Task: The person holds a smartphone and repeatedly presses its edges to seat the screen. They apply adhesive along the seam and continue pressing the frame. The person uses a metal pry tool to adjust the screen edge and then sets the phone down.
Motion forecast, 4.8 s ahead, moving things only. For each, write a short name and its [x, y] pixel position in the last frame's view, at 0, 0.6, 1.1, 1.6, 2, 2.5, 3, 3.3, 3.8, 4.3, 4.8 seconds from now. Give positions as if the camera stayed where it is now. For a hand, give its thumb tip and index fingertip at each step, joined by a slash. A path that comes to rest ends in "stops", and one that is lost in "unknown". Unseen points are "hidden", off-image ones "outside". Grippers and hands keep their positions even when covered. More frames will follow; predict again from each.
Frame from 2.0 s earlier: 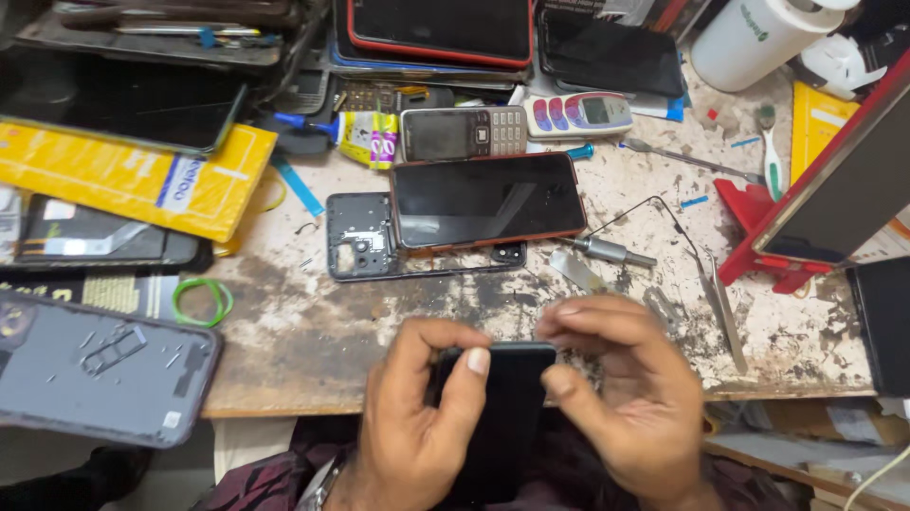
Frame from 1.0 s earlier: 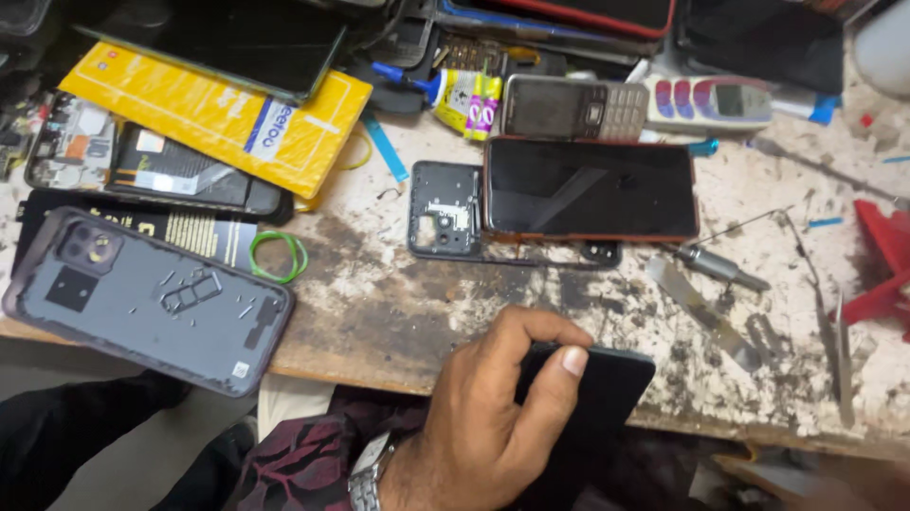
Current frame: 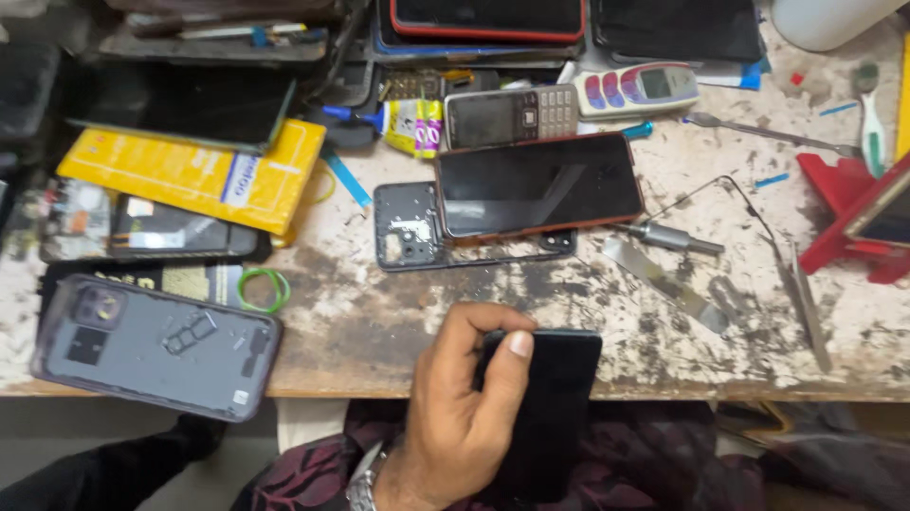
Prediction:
black smartphone with teal frame: [547, 409] [550, 406] [556, 410] [562, 412] [564, 407] [579, 474] [551, 467] [548, 470] [545, 476] stops
left hand: [518, 341]/[521, 327] [521, 345]/[521, 326] [529, 355]/[523, 329] [543, 360]/[527, 332] [546, 363]/[533, 334] [557, 443]/[545, 405] [532, 430]/[513, 392] [527, 424]/[511, 389] [510, 408]/[506, 401] [517, 426]/[516, 407] [514, 419]/[516, 401]
right hand: [860, 440]/outside [595, 363]/[615, 317] [595, 369]/[605, 335] [595, 370]/[607, 334] [598, 365]/[605, 341] [621, 430]/[625, 411] [597, 416]/[599, 394] [595, 420]/[596, 395] [593, 424]/[595, 399] [594, 429]/[595, 413] [594, 418]/[596, 408]

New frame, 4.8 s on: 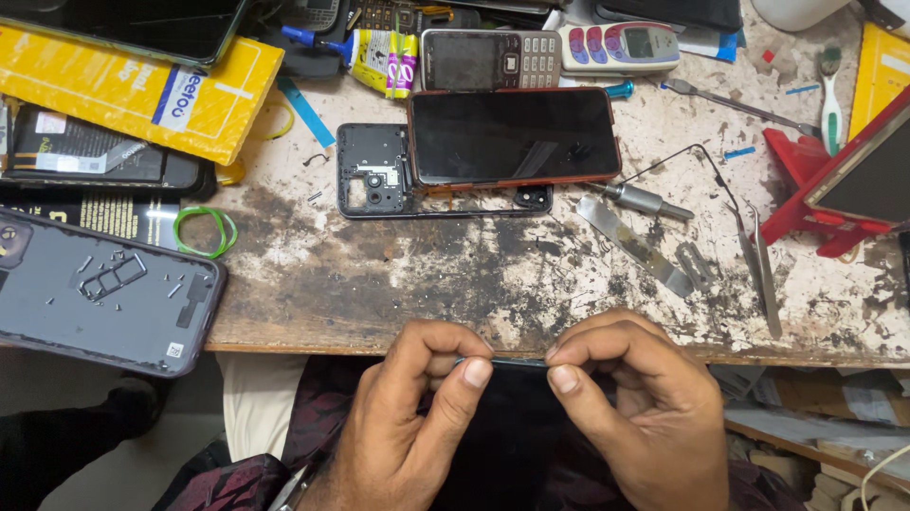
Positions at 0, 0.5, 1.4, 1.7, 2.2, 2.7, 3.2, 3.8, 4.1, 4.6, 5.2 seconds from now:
black smartphone with teal frame: [509, 429] [509, 429] [513, 435] [520, 439] [520, 435] [519, 430] [519, 433] [516, 437] [515, 441] [516, 446] [520, 455]
left hand: [475, 367]/[478, 352] [473, 362]/[475, 351] [484, 370]/[477, 354] [495, 373]/[478, 359] [491, 370]/[471, 355] [489, 365]/[472, 352] [490, 369]/[475, 352] [485, 374]/[473, 359] [481, 374]/[476, 364] [480, 384]/[469, 369] [490, 397]/[468, 379]
right hand: [555, 371]/[559, 359] [554, 373]/[560, 358] [551, 377]/[557, 362] [553, 387]/[558, 369] [565, 396]/[577, 358] [557, 390]/[564, 369] [556, 396]/[561, 371] [550, 399]/[555, 377] [559, 400]/[553, 375] [561, 404]/[571, 357] [564, 420]/[577, 375]

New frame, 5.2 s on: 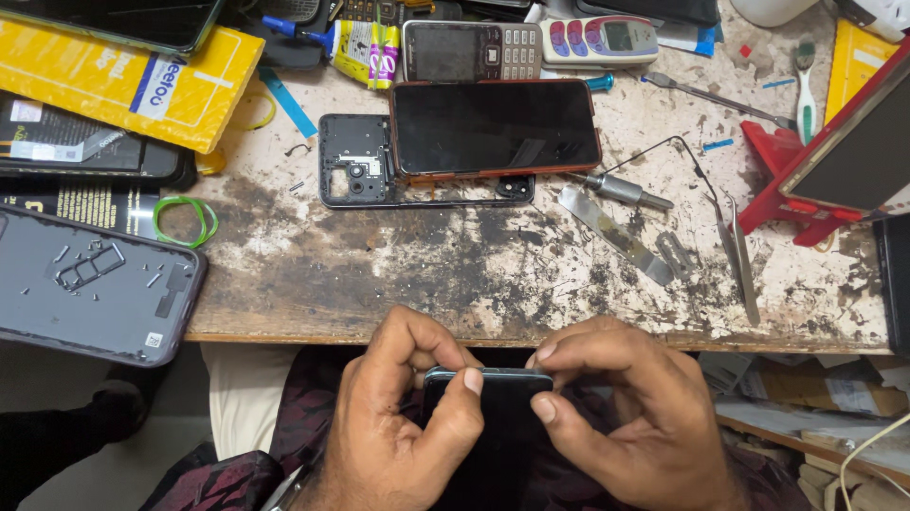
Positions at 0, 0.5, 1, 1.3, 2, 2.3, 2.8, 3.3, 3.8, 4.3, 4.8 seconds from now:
black smartphone with teal frame: [498, 437] [494, 442] [481, 453] [477, 456] [472, 449] [471, 450] [473, 452] [515, 443] [516, 450] [502, 450] [499, 454]
left hand: [469, 381]/[447, 363] [460, 384]/[444, 368] [448, 396]/[429, 378] [446, 397]/[428, 378] [444, 390]/[434, 369] [442, 387]/[434, 368] [445, 387]/[437, 367] [488, 383]/[472, 363] [491, 396]/[476, 377] [474, 394]/[474, 381] [463, 397]/[479, 383]
right hand: [541, 403]/[554, 357] [539, 425]/[567, 367] [534, 442]/[561, 381] [532, 445]/[557, 380] [526, 451]/[542, 382] [525, 453]/[541, 386] [527, 447]/[542, 385] [549, 389]/[556, 377] [553, 408]/[562, 398] [544, 417]/[535, 398] [545, 418]/[536, 403]

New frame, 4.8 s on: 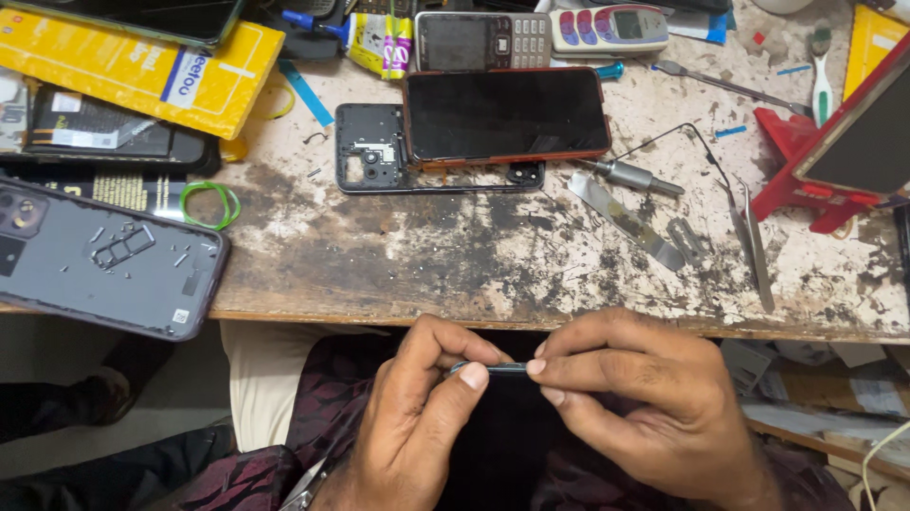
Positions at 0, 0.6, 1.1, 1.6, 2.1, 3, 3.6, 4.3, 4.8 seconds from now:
left hand: [472, 371]/[488, 360] [486, 368]/[487, 341] [500, 354]/[479, 343] [504, 352]/[481, 347] [505, 351]/[488, 348] [498, 368]/[490, 350] [495, 375]/[493, 352] [491, 365]/[488, 355] [492, 368]/[493, 353]
right hand: [553, 392]/[543, 376] [552, 376]/[542, 353] [553, 383]/[564, 339] [556, 389]/[567, 349] [555, 385]/[559, 361] [558, 372]/[563, 356] [561, 372]/[568, 356] [557, 371]/[565, 361] [561, 376]/[566, 368]

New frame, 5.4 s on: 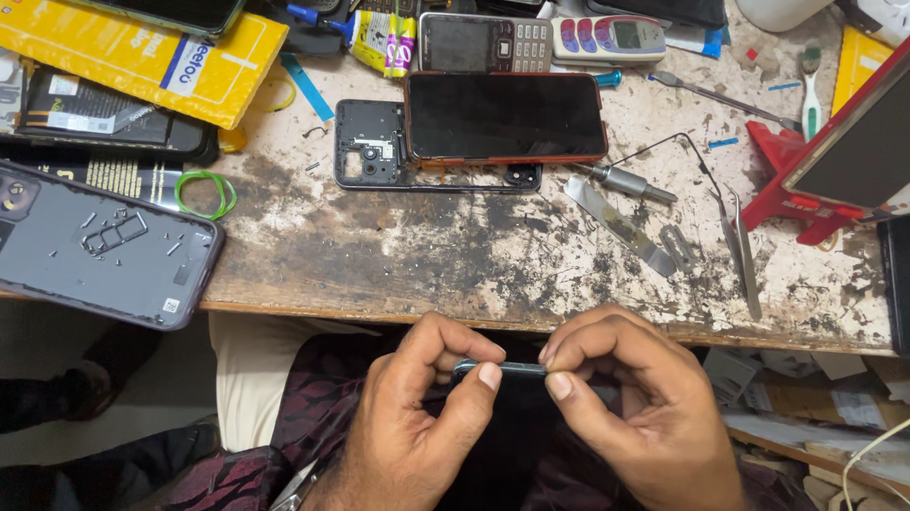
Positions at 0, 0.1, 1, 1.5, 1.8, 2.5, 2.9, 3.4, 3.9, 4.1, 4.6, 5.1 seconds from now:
black smartphone with teal frame: [515, 426] [518, 426] [516, 427] [520, 424] [521, 426] [528, 433] [532, 434] [529, 428] [526, 433] stops
left hand: [489, 372]/[488, 359] [485, 375]/[491, 358] [490, 372]/[490, 361] [491, 377]/[489, 361] [497, 378]/[492, 364] [502, 388]/[489, 371] [510, 390]/[488, 371] [506, 378]/[493, 366] [495, 383]/[498, 369] [497, 395]/[507, 376] [481, 408]/[523, 394] [479, 403]/[520, 392]
right hand: [554, 381]/[561, 369] [556, 378]/[561, 364] [559, 390]/[566, 372] [553, 393]/[558, 376] [554, 397]/[555, 382] [561, 402]/[600, 380] [559, 402]/[579, 382] [558, 396]/[566, 380] [556, 401]/[569, 386] [557, 402]/[573, 389] [563, 402]/[578, 380] [558, 407]/[554, 392]

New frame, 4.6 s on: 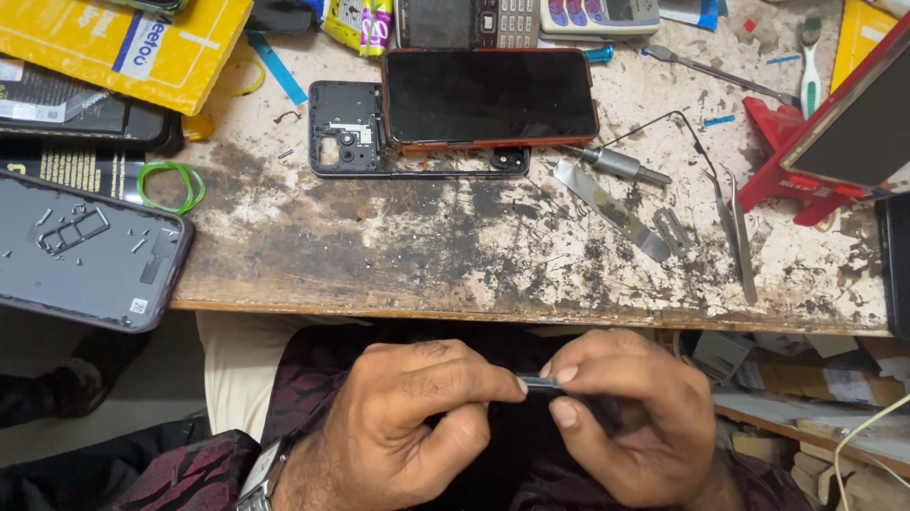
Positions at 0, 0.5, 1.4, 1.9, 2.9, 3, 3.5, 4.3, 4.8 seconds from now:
black smartphone with teal frame: [518, 434] [516, 435] [511, 405] [487, 375] [410, 362] [408, 361] [361, 370] [358, 398] [461, 411]
yellow glue tube with blue cap: [350, 21] [350, 21] [350, 21] [350, 21] [350, 21] [350, 21] [350, 21] outside [541, 318]
left hand: [469, 404]/[512, 389] [467, 399]/[509, 386] [488, 385]/[489, 348] [468, 361]/[463, 314] [400, 337]/[396, 291] [395, 340]/[391, 295] [341, 331]/[344, 289] [339, 363]/[355, 325] [441, 408]/[463, 343]
right hand: [554, 395]/[569, 373] [549, 400]/[545, 386] [546, 379]/[555, 365] [535, 341]/[540, 326] [507, 275]/[506, 266] [514, 244]/[521, 241] [417, 76]/[420, 44] outside [542, 334]/[550, 283]

